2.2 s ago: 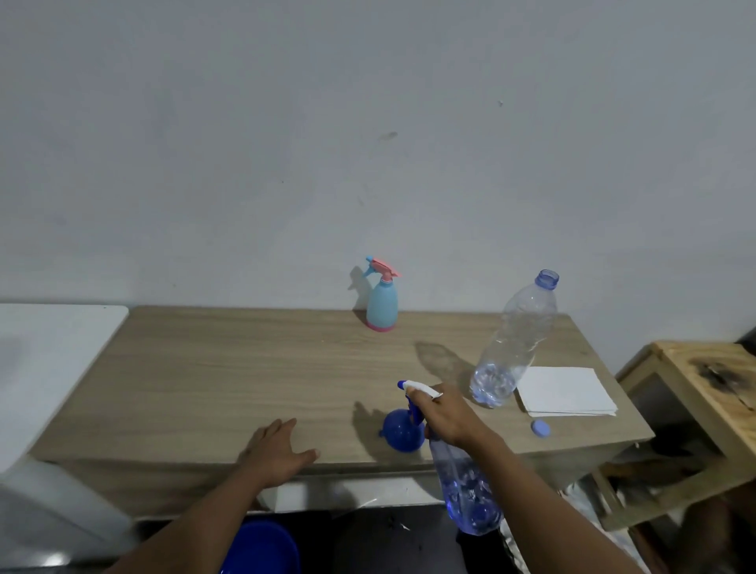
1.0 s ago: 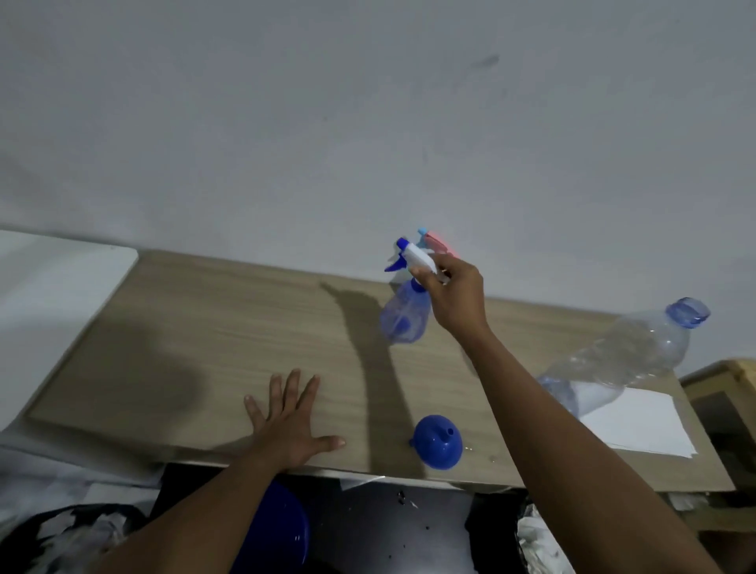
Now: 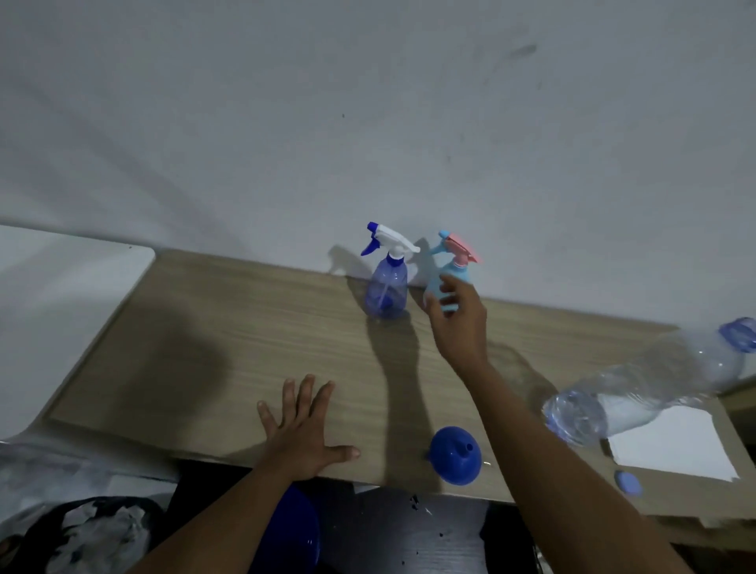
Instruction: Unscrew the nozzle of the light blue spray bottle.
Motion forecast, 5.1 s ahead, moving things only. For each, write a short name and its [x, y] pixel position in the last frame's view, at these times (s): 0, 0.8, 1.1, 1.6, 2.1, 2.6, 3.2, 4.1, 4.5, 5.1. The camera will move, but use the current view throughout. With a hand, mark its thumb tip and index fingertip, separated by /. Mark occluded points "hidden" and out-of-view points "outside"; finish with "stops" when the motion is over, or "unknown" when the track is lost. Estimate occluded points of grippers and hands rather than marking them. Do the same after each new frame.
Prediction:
light blue bottle with pink base: [444, 288] [449, 288] [449, 292] [469, 338] [483, 420] [476, 467] [475, 425] [463, 404] [462, 407] [427, 406]
pink and blue spray nozzle: [458, 249] [458, 248] [459, 251] [493, 249] [514, 283] [516, 330] [518, 298] [504, 275] [507, 267] [632, 230]
left hand: [363, 449]/[326, 378] [449, 306]/[441, 271] [441, 307]/[440, 269] [477, 361]/[468, 294] [502, 464]/[487, 352] [502, 540]/[492, 403] [502, 497]/[484, 365] [483, 468]/[466, 348] [482, 468]/[468, 353] [440, 454]/[431, 368]
right hand: [430, 296]/[442, 278] [473, 276]/[481, 263] [473, 259]/[467, 260] [520, 263]/[503, 272] [547, 319]/[527, 317] [505, 375]/[511, 367] [512, 348]/[509, 343] [505, 325]/[494, 312] [508, 319]/[496, 302] [606, 278]/[612, 261]

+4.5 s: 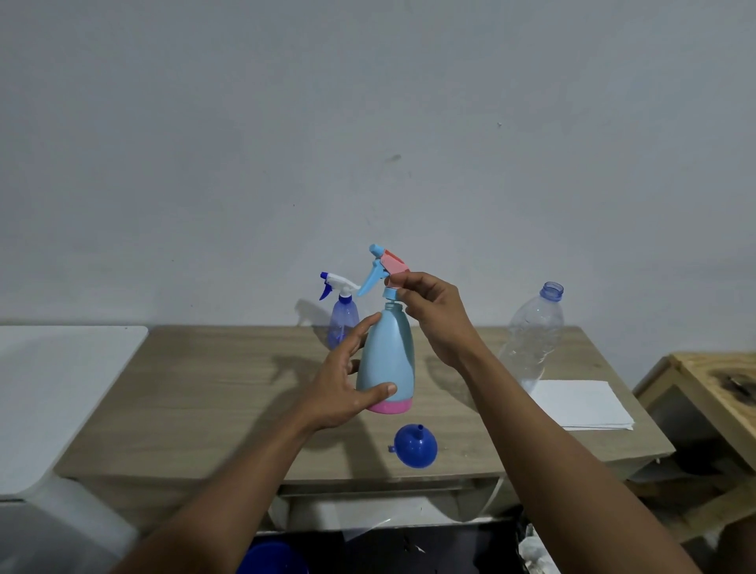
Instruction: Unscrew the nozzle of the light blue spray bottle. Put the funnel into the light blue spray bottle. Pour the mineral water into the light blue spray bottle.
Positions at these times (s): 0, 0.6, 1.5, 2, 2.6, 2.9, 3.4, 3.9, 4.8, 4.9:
light blue bottle with pink base: [387, 360] [373, 378] [360, 412] [359, 410] [358, 408] [357, 410] [355, 416] [358, 412] [363, 415] [363, 416]
pink and blue spray nozzle: [391, 263] [455, 236] [441, 389] stops
blue plastic funnel: [415, 446] [415, 446] [415, 446] [413, 444] [413, 391] [387, 377] [360, 375] stops
left hand: [398, 384]/[378, 315] [383, 404]/[366, 342] [371, 437]/[350, 391] [365, 435]/[346, 393] [347, 431]/[344, 398] [353, 431]/[347, 393] [353, 433]/[348, 394] [358, 423]/[345, 387] [375, 400]/[351, 359] [375, 401]/[351, 361]
right hand: [398, 292]/[390, 284] [451, 264]/[451, 254] [455, 400]/[449, 396] [411, 464]/[413, 416] [401, 399]/[409, 374] [377, 386]/[387, 352] [364, 363]/[367, 349] [384, 354]/[378, 350] [508, 336]/[546, 315] [503, 331]/[541, 299]

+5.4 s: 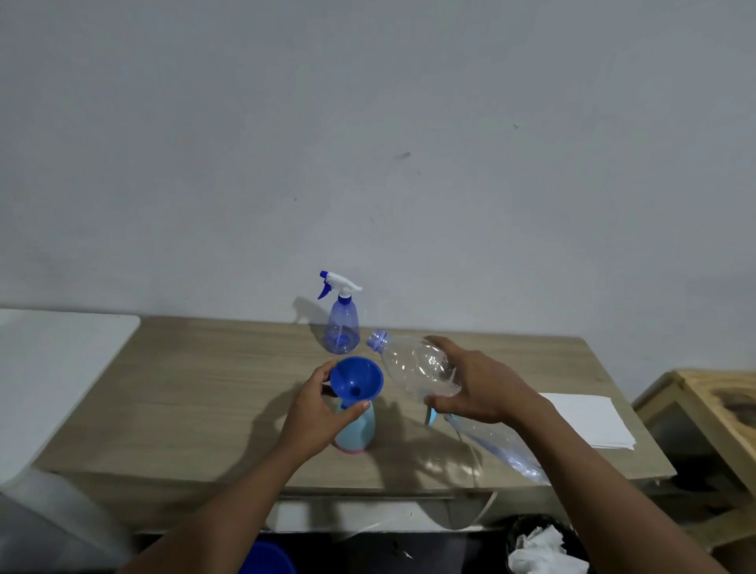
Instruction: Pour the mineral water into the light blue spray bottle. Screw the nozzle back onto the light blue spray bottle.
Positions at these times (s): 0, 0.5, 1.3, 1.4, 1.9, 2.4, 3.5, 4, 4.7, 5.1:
pink and blue spray nozzle: [435, 413] [435, 413] [435, 413] [435, 413] [435, 413] [435, 413] [435, 413] [435, 413] [435, 413] [437, 395]
blue plastic funnel: [356, 380] [356, 380] [356, 380] [356, 380] [356, 380] [356, 380] [356, 380] [372, 360] [400, 442] [409, 453]
clear plastic water bottle: [461, 405] [478, 413] [485, 416] [486, 416] [479, 416] [522, 383] stops
left hand: [367, 408]/[346, 366] [369, 408]/[348, 367] [369, 410]/[349, 371] [369, 410]/[348, 369] [369, 411]/[348, 371] [369, 414]/[348, 370] [355, 431]/[324, 367] [353, 435]/[340, 394] [357, 419]/[349, 392] [353, 421]/[347, 392]
right hand: [424, 399]/[423, 333] [422, 411]/[414, 349] [425, 416]/[417, 359] [425, 417]/[418, 360] [443, 411]/[445, 348] [510, 378]/[555, 351] [378, 408]/[388, 350] [367, 379]/[390, 335] [397, 461]/[403, 422] [437, 411]/[443, 406]

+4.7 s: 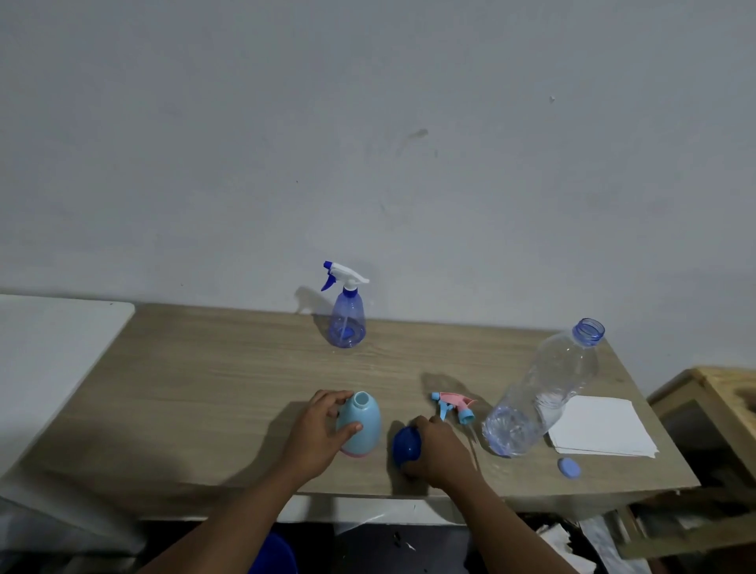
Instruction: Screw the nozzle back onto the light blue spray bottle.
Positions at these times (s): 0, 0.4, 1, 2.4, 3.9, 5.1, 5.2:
light blue bottle with pink base: [359, 424] [360, 423] [359, 422] [386, 417] [398, 423] [422, 418] [420, 417]
pink and blue spray nozzle: [454, 402] [448, 395] [430, 350] [411, 293] [433, 340] [457, 319] [461, 319]
left hand: [362, 426]/[354, 396] [358, 427]/[352, 395] [363, 440]/[353, 394] [397, 421]/[378, 357] [415, 414]/[391, 347] [419, 440]/[410, 356] [417, 440]/[408, 355]
right hand: [404, 469]/[411, 426] [447, 414]/[454, 409] [434, 365]/[440, 349] [407, 318]/[423, 284] [409, 357]/[410, 316] [452, 326]/[437, 305] [449, 330]/[441, 304]

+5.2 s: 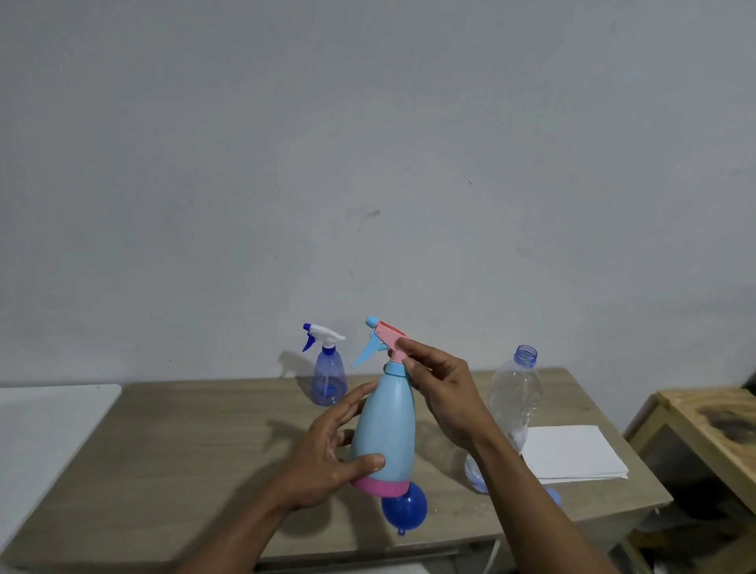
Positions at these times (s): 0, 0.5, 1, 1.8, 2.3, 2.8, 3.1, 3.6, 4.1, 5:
light blue bottle with pink base: [386, 436] [384, 437] [382, 437] [374, 423] [375, 424] [417, 494] [459, 558] [434, 468] [377, 378] [367, 374]
pink and blue spray nozzle: [389, 335] [386, 335] [384, 338] [374, 335] [379, 341] [399, 410] [414, 464] [425, 388] [375, 338] [365, 337]
left hand: [387, 460]/[375, 388] [383, 457]/[373, 388] [382, 453]/[373, 387] [382, 443]/[365, 378] [375, 449]/[362, 389] [326, 488]/[305, 460] [303, 513]/[275, 484] [324, 510]/[279, 456] stops
right hand: [404, 361]/[397, 341] [397, 365]/[393, 341] [388, 367]/[388, 344] [380, 361]/[380, 340] [380, 360]/[398, 341] [389, 418]/[383, 419] [406, 467]/[397, 469] [417, 390]/[426, 400] [373, 344]/[377, 345] [407, 423]/[411, 408]

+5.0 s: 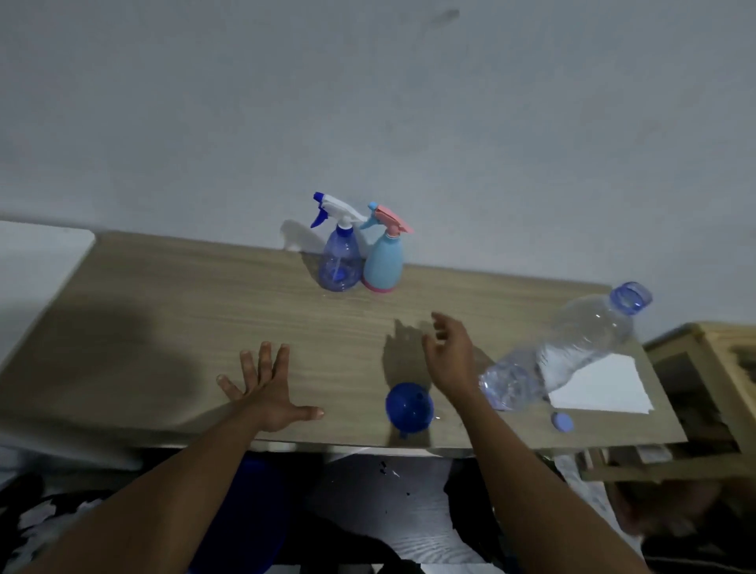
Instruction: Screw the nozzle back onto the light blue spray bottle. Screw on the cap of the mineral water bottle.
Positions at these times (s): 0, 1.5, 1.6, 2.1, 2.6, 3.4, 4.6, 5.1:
blue plastic funnel: [409, 407] [409, 407] [409, 407] [409, 407] [409, 407] [409, 407] [423, 339] [429, 282]
clear plastic water bottle: [561, 348] [571, 358] [565, 356] [558, 357] [556, 357] [567, 364] [512, 300] [492, 238]
small blue bottle cap: [562, 421] [658, 291] [650, 293] [636, 296] [638, 295] [641, 298] [555, 239] [526, 175]
left hand: [327, 412]/[281, 345] [608, 362]/[595, 308] [609, 362]/[579, 304] [588, 361]/[568, 307] [586, 364]/[571, 311] [600, 367]/[588, 312] [429, 358]/[415, 328] [432, 290]/[422, 268]
right hand: [426, 333]/[434, 316] [659, 294]/[648, 274] [649, 292]/[637, 275] [638, 287]/[628, 279] [623, 298]/[620, 287] [628, 305]/[628, 285] [495, 349]/[519, 322] [469, 277]/[493, 257]

